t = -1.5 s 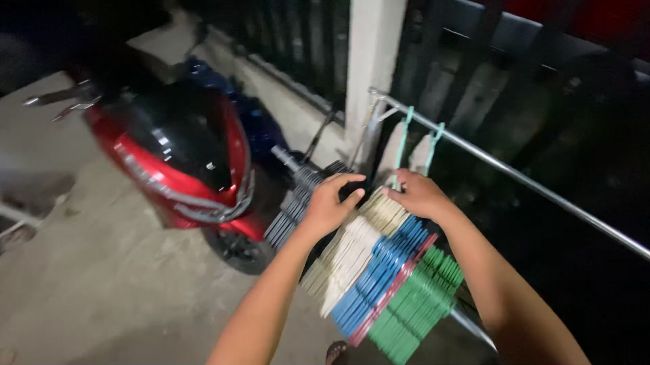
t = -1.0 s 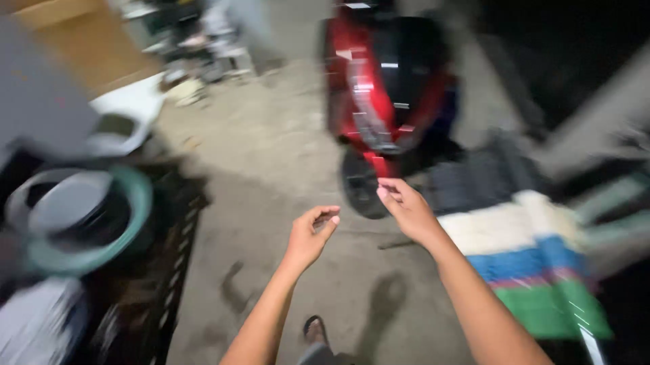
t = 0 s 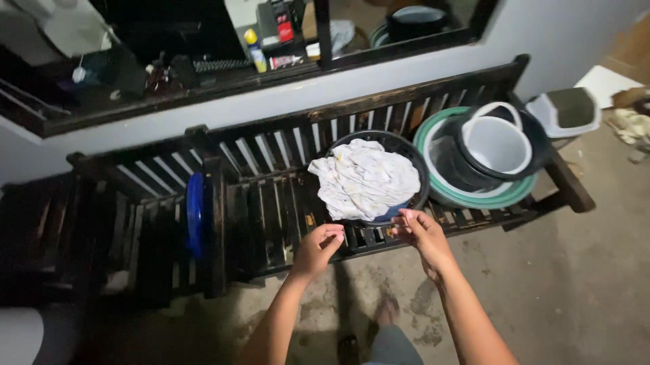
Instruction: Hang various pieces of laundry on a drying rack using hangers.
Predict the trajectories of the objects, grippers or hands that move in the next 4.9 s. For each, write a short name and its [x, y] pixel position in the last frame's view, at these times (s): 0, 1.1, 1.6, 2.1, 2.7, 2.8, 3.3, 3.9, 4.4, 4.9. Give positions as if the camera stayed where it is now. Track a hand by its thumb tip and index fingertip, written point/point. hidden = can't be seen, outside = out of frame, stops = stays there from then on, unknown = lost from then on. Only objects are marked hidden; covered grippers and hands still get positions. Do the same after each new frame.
white sheet with yellow print: [364, 180] [364, 176] [364, 161] [381, 133] [379, 134] [381, 137] [374, 136] [382, 148] [377, 151] [389, 139]
left hand: [340, 237]/[341, 229] [344, 195]/[343, 194] [353, 154]/[355, 156] [380, 116]/[385, 117] [336, 100]/[336, 102] [336, 95]/[336, 95] [296, 121]/[284, 111] [322, 128]/[315, 111] [327, 124]/[327, 118] [375, 118]/[369, 115]
right hand: [410, 213]/[398, 212] [362, 191]/[367, 186] [360, 191]/[362, 187] [389, 133]/[412, 110] [446, 86]/[438, 91] [457, 96]/[468, 103] [484, 109]/[479, 109] [488, 131]/[484, 127] [462, 137]/[468, 126] [434, 105]/[429, 96]

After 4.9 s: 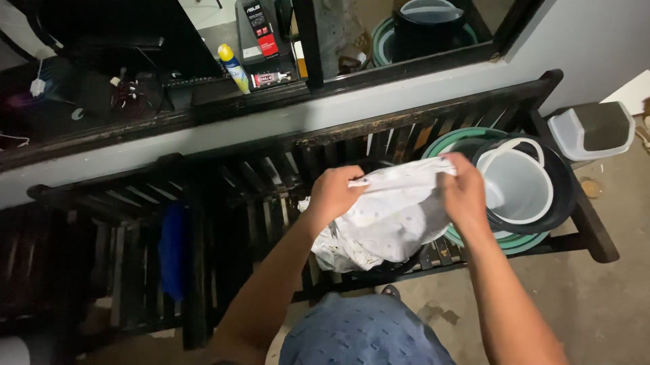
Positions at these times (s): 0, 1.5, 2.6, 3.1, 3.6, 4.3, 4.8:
white sheet with yellow print: [386, 215] [376, 217] [402, 201] [366, 222] [421, 176] [401, 185] [395, 196]
left hand: [369, 186]/[362, 179] [329, 205]/[325, 197] [312, 218]/[312, 209] [371, 206]/[365, 175] [375, 199]/[368, 187] [373, 215]/[379, 211] [369, 212]/[369, 191]
right hand: [444, 172]/[438, 160] [433, 195]/[445, 163] [518, 151]/[527, 147] [398, 191]/[397, 178] [519, 142]/[488, 135] [439, 167]/[412, 154] [439, 213]/[435, 198]

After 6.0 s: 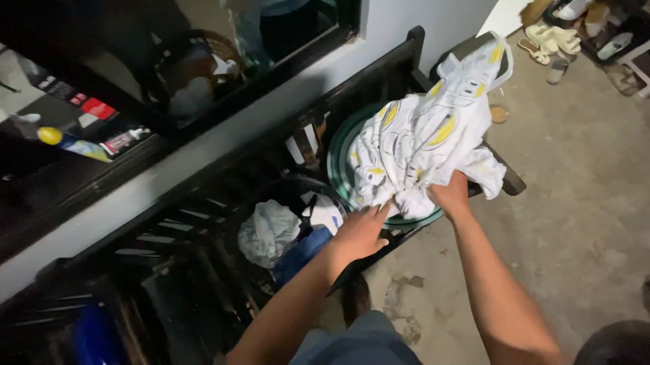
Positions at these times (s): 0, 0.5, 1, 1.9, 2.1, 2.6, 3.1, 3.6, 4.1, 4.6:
white sheet with yellow print: [427, 137] [412, 156] [399, 142] stops
left hand: [382, 244]/[385, 207] [308, 259]/[303, 240] [254, 264]/[249, 256] [239, 287]/[237, 277] [247, 285]/[245, 275] [280, 285]/[282, 277] outside/[410, 356] outside outside outside
right hand: [430, 183]/[442, 160] [419, 185]/[441, 159] [313, 243]/[320, 230] [302, 254]/[308, 252] [313, 254]/[317, 248] [298, 275]/[308, 258] outside outside outside outside

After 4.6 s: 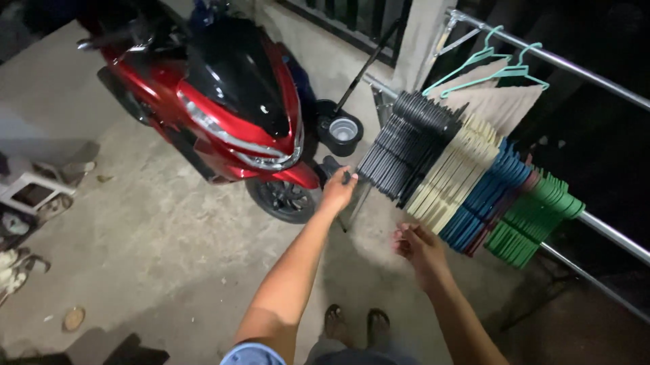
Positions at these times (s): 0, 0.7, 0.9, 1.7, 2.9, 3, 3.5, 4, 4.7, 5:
black plastic hanger: hidden [367, 146] [357, 149] [329, 177] outside outside outside outside outside outside
left hand: [356, 175]/[346, 165] [349, 175]/[348, 173] [341, 173]/[337, 171] [309, 217]/[304, 219] outside outside outside outside outside outside
right hand: [405, 225]/[399, 226] [399, 214]/[395, 215] [388, 215]/[382, 217] [363, 238]/[360, 237] outside outside outside outside outside outside

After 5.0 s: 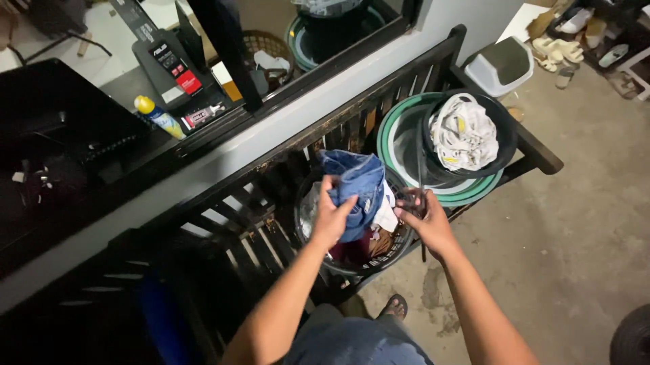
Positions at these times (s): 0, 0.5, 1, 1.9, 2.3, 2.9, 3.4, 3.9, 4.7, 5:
blue denim jeans: [355, 191] [379, 210] [439, 185] [398, 222] [375, 228] [389, 236] [376, 243] [371, 248] [379, 233] [389, 211]
black plastic hanger: [419, 188] [475, 159] [527, 121] [437, 183] [444, 163] [460, 174] [447, 197] [411, 197] [401, 186] [394, 178]
left hand: [356, 196]/[345, 182] [324, 167]/[315, 163] [317, 157]/[302, 155] [382, 235]/[388, 197] [334, 196]/[336, 199] [354, 201]/[360, 202] [370, 211]/[375, 199] [371, 206]/[378, 190] [371, 189]/[370, 181] [362, 190]/[361, 184]
right hand: [397, 212]/[408, 197] [443, 188]/[459, 172] [499, 153]/[506, 132] [425, 212]/[442, 171] [432, 235]/[442, 213] [487, 187]/[480, 195] [410, 203]/[409, 197] [370, 211]/[376, 211] [425, 199]/[429, 183] [485, 175]/[463, 154]

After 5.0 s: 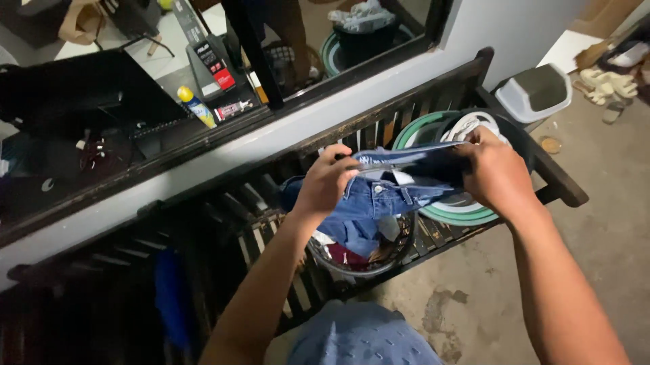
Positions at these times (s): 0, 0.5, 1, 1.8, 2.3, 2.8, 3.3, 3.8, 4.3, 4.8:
blue denim jeans: [378, 195] [382, 196] [383, 198] [423, 208] [594, 270] outside outside outside outside hidden
black plastic hanger: [386, 165] [370, 158] [396, 152] [445, 160] outside hidden hidden hidden outside hidden
left hand: [354, 171]/[356, 167] [369, 159]/[362, 152] [323, 180]/[332, 192] [388, 176]/[392, 158] [622, 172]/[632, 153] unknown
right hand: [473, 174]/[454, 151] [427, 174]/[439, 136] [447, 162]/[450, 155] [498, 198]/[498, 189] outside unknown

